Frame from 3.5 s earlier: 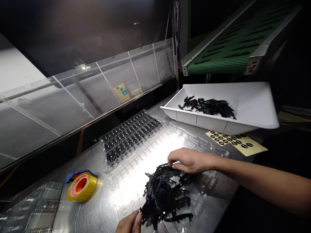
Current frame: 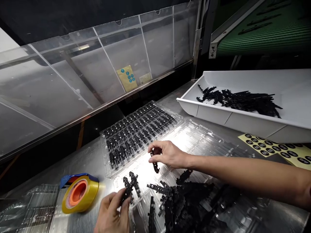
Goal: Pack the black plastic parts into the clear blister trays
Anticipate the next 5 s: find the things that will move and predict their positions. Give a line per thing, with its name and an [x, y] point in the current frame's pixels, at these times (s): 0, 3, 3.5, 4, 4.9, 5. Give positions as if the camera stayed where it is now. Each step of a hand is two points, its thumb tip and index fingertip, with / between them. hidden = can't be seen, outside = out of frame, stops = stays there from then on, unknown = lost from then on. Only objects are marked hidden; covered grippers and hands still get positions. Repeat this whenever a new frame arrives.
right hand: [148, 164]/[149, 159] [143, 163]/[153, 157] [153, 161]/[152, 159] [153, 162]/[153, 157] [167, 182]/[165, 175] [171, 189]/[169, 181]

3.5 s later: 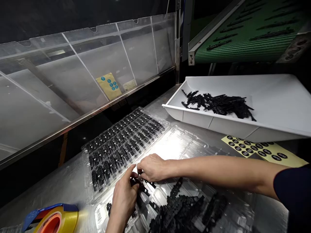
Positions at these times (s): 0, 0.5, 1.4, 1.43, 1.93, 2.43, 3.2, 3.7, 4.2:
black plastic part: [135, 183] [136, 181] [136, 191] stops
black plastic part: hidden hidden hidden hidden hidden [158, 188] [162, 165] [172, 174] [172, 174]
black plastic part: hidden hidden hidden hidden hidden [169, 158] [164, 161] [177, 168] [177, 168]
left hand: [135, 184]/[135, 165] [139, 184]/[138, 176] [141, 214]/[137, 205] [143, 220]/[139, 211] unknown
right hand: [141, 176]/[141, 172] [141, 177]/[142, 170] [156, 202]/[154, 192] [160, 210]/[158, 198] [175, 198]/[173, 198] [160, 152]/[159, 152] [157, 170]/[154, 167] [183, 201]/[183, 192] [164, 154]/[164, 155]

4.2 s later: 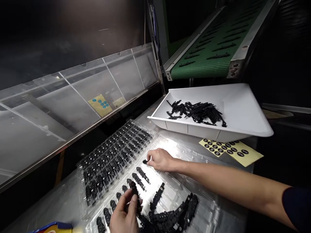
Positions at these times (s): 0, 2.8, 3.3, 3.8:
black plastic part: [135, 194] [152, 165] stops
black plastic part: [146, 162] [154, 162] stops
black plastic part: hidden [156, 202] [158, 173] [160, 152]
left hand: [134, 190]/[133, 186] [151, 208]/[151, 206] unknown
right hand: [149, 163]/[150, 163] [162, 194]/[164, 190] [166, 144]/[168, 150] [166, 154]/[165, 153]

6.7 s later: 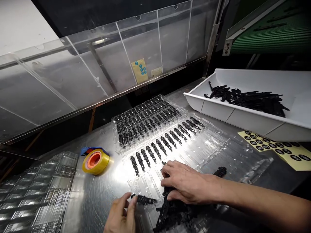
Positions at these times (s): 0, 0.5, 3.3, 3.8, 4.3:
black plastic part: [144, 199] [137, 192] [142, 184] stops
black plastic part: hidden hidden [150, 189] [165, 184] [143, 184]
black plastic part: hidden hidden hidden [171, 169] [157, 174]
left hand: [135, 196]/[130, 193] [133, 193]/[126, 189] unknown
right hand: [168, 201]/[168, 189] [180, 196]/[173, 191] [159, 194]/[151, 181] [178, 180]/[178, 180] [155, 169]/[158, 171]

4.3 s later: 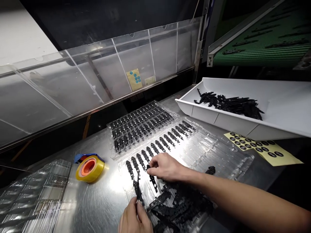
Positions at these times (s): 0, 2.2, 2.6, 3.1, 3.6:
black plastic part: [138, 188] [145, 182] stops
black plastic part: [152, 178] [166, 176] [166, 170] stops
black plastic part: hidden [155, 182] [153, 173] [158, 170] [161, 173]
black plastic part: hidden hidden [185, 161] [192, 153] [173, 170]
left hand: [136, 201]/[136, 196] [150, 188]/[149, 186] [152, 186]/[154, 177] [158, 180]/[156, 174] [170, 188]/[168, 183]
right hand: [149, 172]/[152, 175] [164, 175]/[159, 171] [189, 166]/[189, 164] [196, 156]/[198, 163] [168, 165]/[164, 166]

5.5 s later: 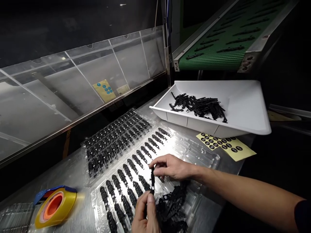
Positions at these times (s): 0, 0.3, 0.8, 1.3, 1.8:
black plastic part: [153, 180] [161, 174] [161, 166] stops
left hand: [148, 196]/[149, 196] [156, 189]/[157, 187] [144, 192]/[146, 201] [143, 177]/[144, 183] [150, 177]/[152, 181]
right hand: [153, 174]/[149, 168] [156, 165]/[155, 161] [156, 169]/[150, 161] [182, 198]/[177, 187] [188, 194]/[186, 189]

